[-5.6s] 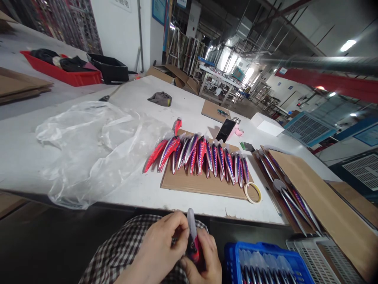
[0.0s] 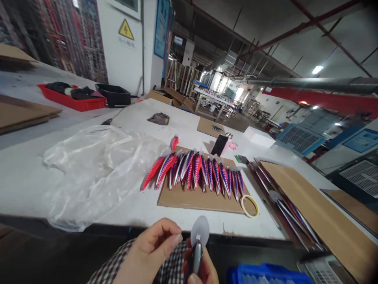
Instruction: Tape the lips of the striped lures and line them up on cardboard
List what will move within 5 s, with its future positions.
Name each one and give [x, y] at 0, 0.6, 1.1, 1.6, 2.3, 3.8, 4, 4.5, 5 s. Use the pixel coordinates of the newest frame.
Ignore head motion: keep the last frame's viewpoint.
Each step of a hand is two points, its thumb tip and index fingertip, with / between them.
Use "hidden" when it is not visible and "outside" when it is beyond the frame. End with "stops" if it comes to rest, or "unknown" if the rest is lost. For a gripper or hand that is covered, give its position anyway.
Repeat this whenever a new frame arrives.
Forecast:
pink and purple striped lure: hidden [195, 255] [197, 255] [194, 262] [192, 264] [192, 257] [191, 257] [192, 259] [190, 262]
left hand: [181, 235]/[177, 239] [189, 247]/[191, 242] [188, 245]/[189, 253] [183, 247]/[185, 255] [183, 252]/[188, 257] [182, 243]/[189, 239] [184, 248]/[190, 241] [186, 246]/[187, 241] [184, 249]/[185, 246]

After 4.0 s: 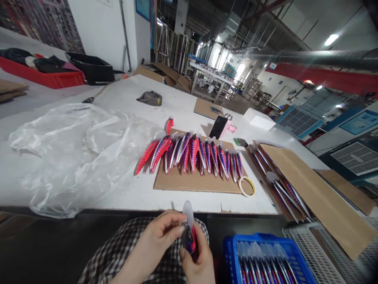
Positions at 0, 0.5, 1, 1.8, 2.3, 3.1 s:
left hand: [182, 228]/[187, 221] [183, 227]/[184, 222] [182, 230]/[182, 227] [180, 231]/[182, 228] [181, 231]/[180, 229] [179, 233]/[177, 231]
right hand: [185, 254]/[191, 224] [185, 253]/[192, 224] [185, 257]/[189, 227] [186, 255]/[191, 228] [184, 258]/[188, 230] [184, 260]/[186, 229]

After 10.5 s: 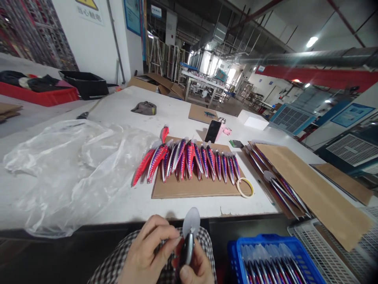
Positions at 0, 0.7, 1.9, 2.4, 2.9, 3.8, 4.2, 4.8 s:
pink and purple striped lure: [188, 244] [187, 246] [188, 247] [188, 246] [186, 250] [185, 252] [185, 252] [188, 250]
left hand: [175, 236]/[175, 242] [174, 242]/[171, 249] [179, 244]/[182, 236] [178, 241]/[181, 239] [179, 240]/[178, 237] [178, 242]/[176, 241] [180, 244]/[175, 241] [177, 241]/[180, 247]
right hand: [185, 273]/[185, 237] [180, 273]/[187, 238] [177, 270]/[190, 237] [184, 268]/[192, 235] [185, 270]/[191, 238] [184, 273]/[187, 241] [184, 275]/[187, 241] [185, 271]/[189, 238]

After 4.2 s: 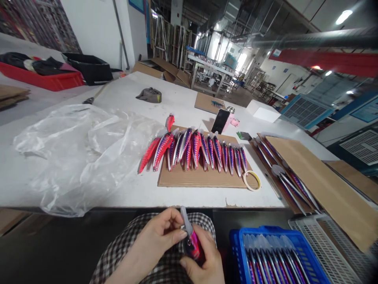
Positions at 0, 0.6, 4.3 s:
right hand: [188, 259]/[192, 228] [190, 255]/[194, 226] [263, 228]/[259, 218]

